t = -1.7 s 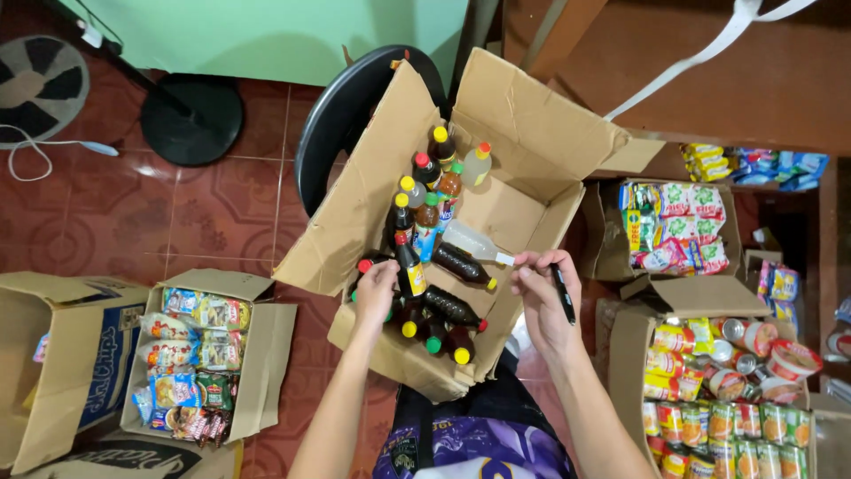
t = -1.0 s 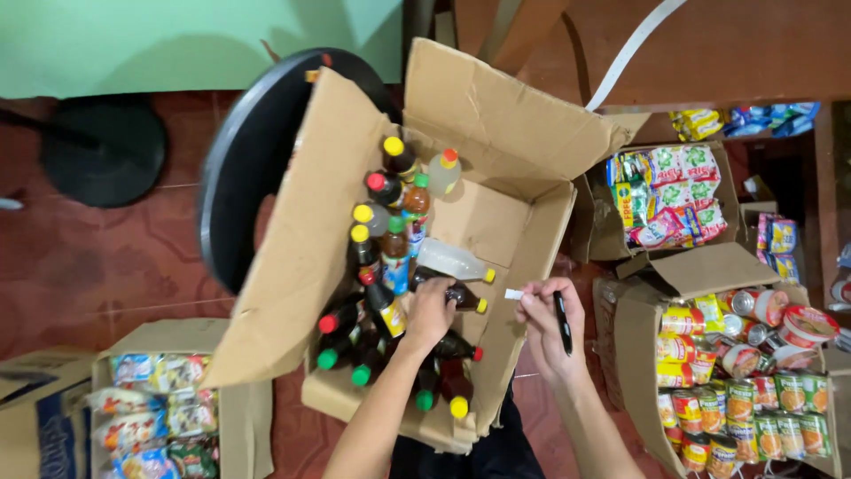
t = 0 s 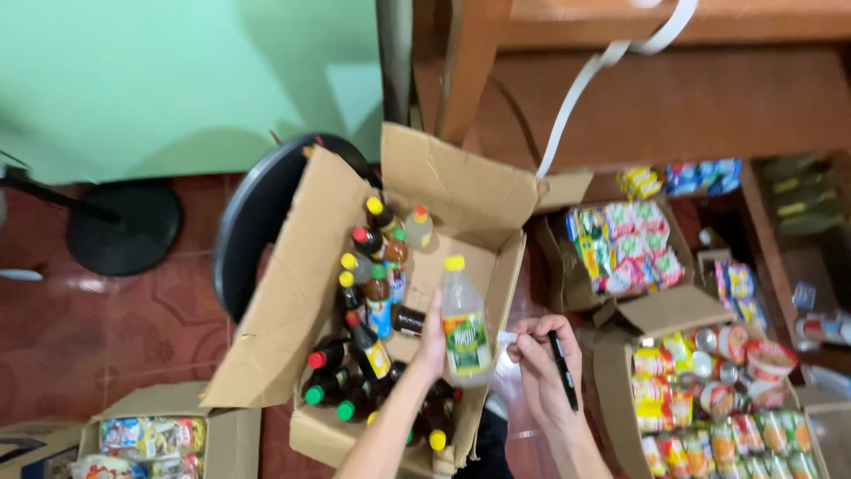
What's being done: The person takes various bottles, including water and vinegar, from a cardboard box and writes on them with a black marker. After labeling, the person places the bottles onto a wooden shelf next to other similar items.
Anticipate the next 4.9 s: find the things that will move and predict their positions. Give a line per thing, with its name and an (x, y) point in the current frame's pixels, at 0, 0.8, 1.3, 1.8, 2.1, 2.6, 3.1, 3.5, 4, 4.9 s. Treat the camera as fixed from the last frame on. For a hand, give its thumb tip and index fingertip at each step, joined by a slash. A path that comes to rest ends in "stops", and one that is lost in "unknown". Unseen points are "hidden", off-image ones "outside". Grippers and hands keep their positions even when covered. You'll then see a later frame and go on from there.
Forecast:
black marker pen: (562, 371) (548, 462) outside (577, 468) outside outside outside outside outside outside
clear vinegar bottle with green label and yellow cap: (464, 326) (463, 416) (459, 430) (476, 462) (476, 473) outside outside outside outside outside
small white price sticker: (507, 338) (478, 413) (469, 429) (480, 458) (488, 472) outside outside (468, 477) (475, 464) outside
left hand: (437, 292)/(476, 303) (434, 414)/(447, 356) (446, 438)/(436, 363) (454, 469)/(473, 400) outside/(475, 409) outside/(509, 466) outside/(513, 467) (428, 465)/(470, 443) (437, 444)/(480, 438) (541, 473)/(586, 478)
right hand: (524, 339)/(540, 330) (495, 421)/(537, 407) (477, 432)/(530, 428) (502, 472)/(549, 416) (506, 465)/(545, 426) outside outside outside outside outside

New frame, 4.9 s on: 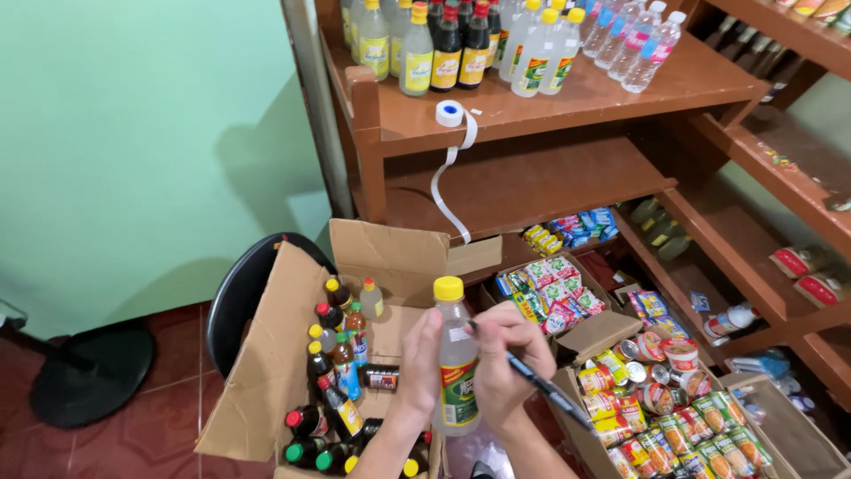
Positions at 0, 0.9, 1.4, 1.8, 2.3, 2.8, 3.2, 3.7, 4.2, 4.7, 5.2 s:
black marker pen: (535, 379) (532, 381) (528, 377) (525, 372) (534, 357) (540, 284) (568, 228) (612, 154) (600, 114) (590, 111) (601, 142)
clear vinegar bottle with green label and yellow cap: (455, 358) (447, 355) (442, 357) (438, 357) (435, 352) (457, 279) (528, 185) (586, 115) (577, 87) (567, 84) (566, 81)
small white price sticker: (457, 334) (450, 336) (444, 338) (440, 338) (437, 333) (465, 262) (544, 168) (604, 102) (594, 76) (583, 73) (582, 69)
left hand: (431, 312)/(461, 322) (429, 315)/(450, 325) (424, 318)/(446, 327) (417, 317)/(442, 328) (415, 312)/(440, 319) (439, 253)/(454, 254) (524, 158)/(524, 156) (575, 91)/(564, 82) (558, 119)/(553, 87) (557, 120)/(546, 88) (551, 136)/(544, 113)
right hand: (482, 322)/(494, 333) (492, 314)/(495, 353) (486, 315)/(492, 356) (482, 313)/(490, 355) (489, 308)/(504, 345) (520, 258)/(502, 257) (524, 224)/(546, 196) (574, 146)/(599, 131) (569, 108)/(592, 92) (561, 111)/(584, 93) (579, 126)/(603, 113)

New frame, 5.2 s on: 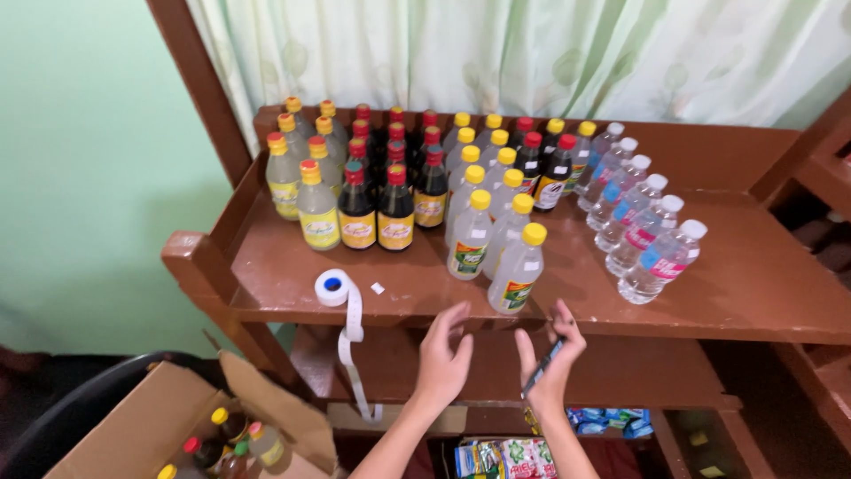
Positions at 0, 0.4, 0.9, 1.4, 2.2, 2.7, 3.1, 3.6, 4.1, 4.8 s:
black marker pen: (543, 367) (475, 415) (404, 447) (329, 469) (325, 475) (406, 446) outside outside outside outside
white label roll with trailing strip: (351, 334) (351, 334) (341, 354) (306, 373) (306, 379) (331, 379) (326, 364) (333, 343) stops
small white price sticker: hidden hidden hidden hidden hidden (358, 400) (304, 419) (215, 464) outside outside
left hand: (469, 337)/(465, 304) (340, 380)/(320, 360) (343, 392)/(342, 379) (320, 407)/(315, 376) (319, 411)/(307, 366) (329, 423)/(332, 399) (307, 417)/(327, 411) (189, 454)/(229, 464) outside outside
right hand: (518, 331)/(553, 325) (458, 383)/(475, 373) (383, 408)/(399, 401) (315, 417)/(321, 420) (312, 420)/(316, 425) (368, 400)/(383, 400) (318, 422)/(325, 429) (219, 478)/outside outside outside

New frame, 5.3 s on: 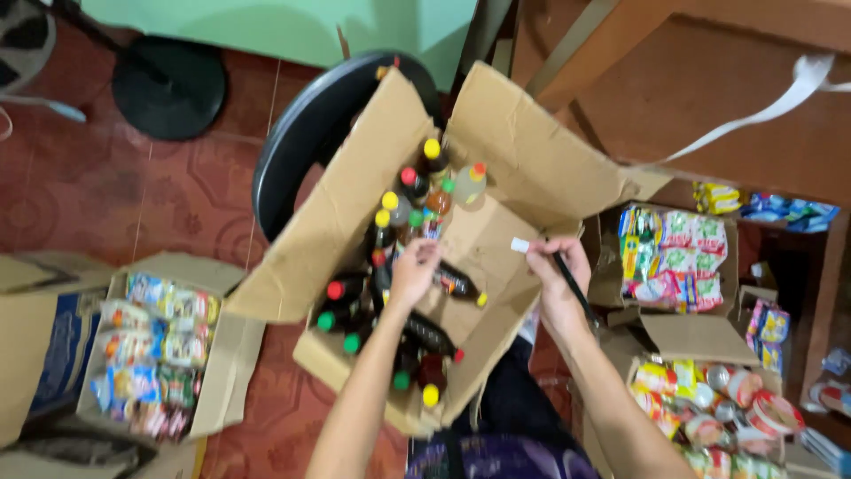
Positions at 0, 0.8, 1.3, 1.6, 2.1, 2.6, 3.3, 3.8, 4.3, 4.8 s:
black marker pen: (573, 287) (589, 298) (601, 304) (623, 310) (803, 390) outside (815, 422) outside outside outside
glass vinegar bottle with yellow label: (471, 184) (478, 187) (523, 239) (597, 262) (728, 282) (823, 304) outside outside outside outside
small white price sticker: (520, 245) (543, 256) (590, 221) (635, 206) (814, 249) (785, 299) (754, 295) (780, 309) (801, 332) (797, 341)
left hand: (439, 252)/(434, 244) (485, 184)/(475, 168) (481, 195)/(496, 195) (548, 172)/(556, 177) (648, 217)/(663, 191) (727, 237)/(725, 195) (758, 251)/(739, 185) (806, 306)/(796, 214) (812, 290)/(821, 212) (825, 347)/(814, 246)
right hand: (531, 256)/(547, 248) (555, 266)/(568, 262) (565, 268)/(601, 252) (568, 276)/(629, 249) (749, 299)/outside (797, 315)/outside (792, 307)/outside (819, 323)/outside outside outside

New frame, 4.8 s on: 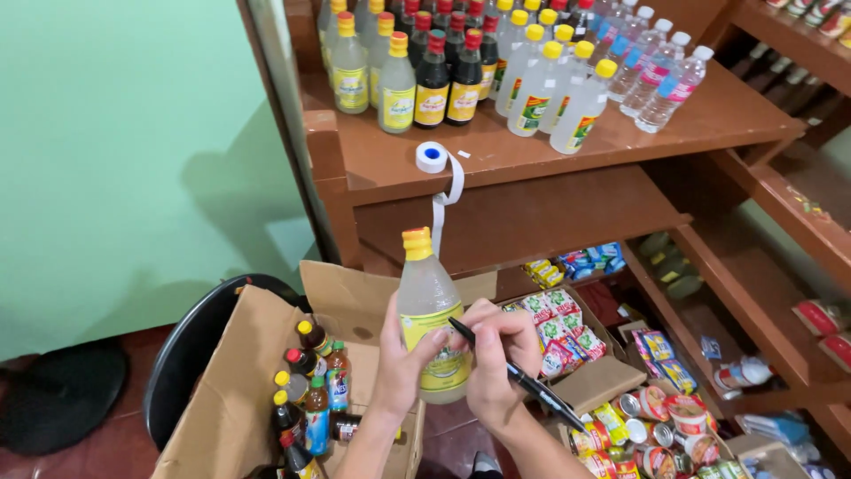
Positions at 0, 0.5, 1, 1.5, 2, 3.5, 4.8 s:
black marker pen: (519, 375) (511, 384) (536, 388) (531, 393) (531, 393) (500, 278) (431, 123)
glass vinegar bottle with yellow label: (432, 319) (437, 322) (437, 323) (436, 324) (435, 324) (417, 279) (364, 108)
small white price sticker: (444, 335) (447, 332) (452, 342) (450, 342) (450, 342) (431, 299) hidden
left hand: (444, 331)/(428, 291) (432, 322)/(427, 287) (430, 322)/(425, 284) (432, 323)/(425, 285) (433, 323)/(427, 284) (419, 284)/(405, 246) (387, 129)/(341, 107)
right hand: (481, 332)/(483, 334) (463, 342)/(479, 337) (489, 331)/(501, 368) (490, 330)/(497, 366) (493, 330)/(501, 368) (463, 236)/(459, 244) (402, 97)/(411, 96)

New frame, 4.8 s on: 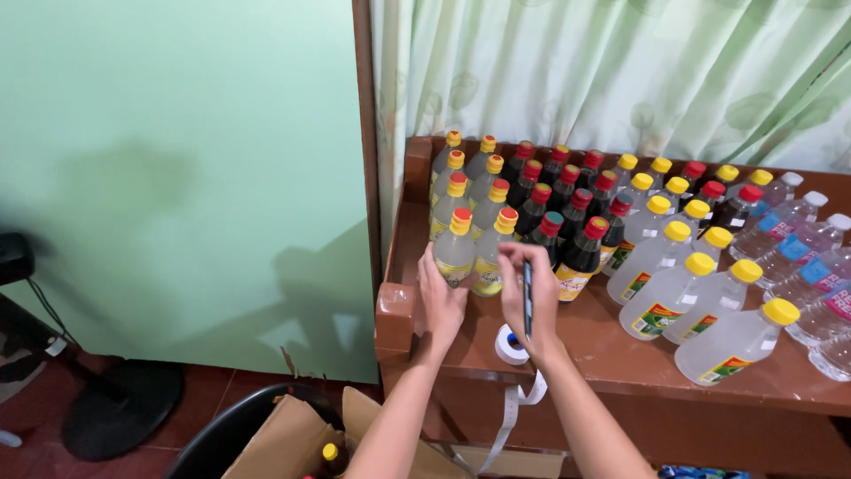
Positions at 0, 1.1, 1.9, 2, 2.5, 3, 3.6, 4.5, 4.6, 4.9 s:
black marker pen: (528, 298) outside outside outside outside outside outside outside outside outside
white label roll with trailing strip: (521, 395) (503, 424) (500, 462) (499, 471) (489, 466) (491, 439) (496, 397) stops
left hand: (475, 274)/(431, 240) (480, 474)/(478, 449) outside outside outside outside outside outside outside outside
right hand: (501, 258)/(512, 260) (500, 464)/(523, 452) outside outside outside outside outside outside outside outside

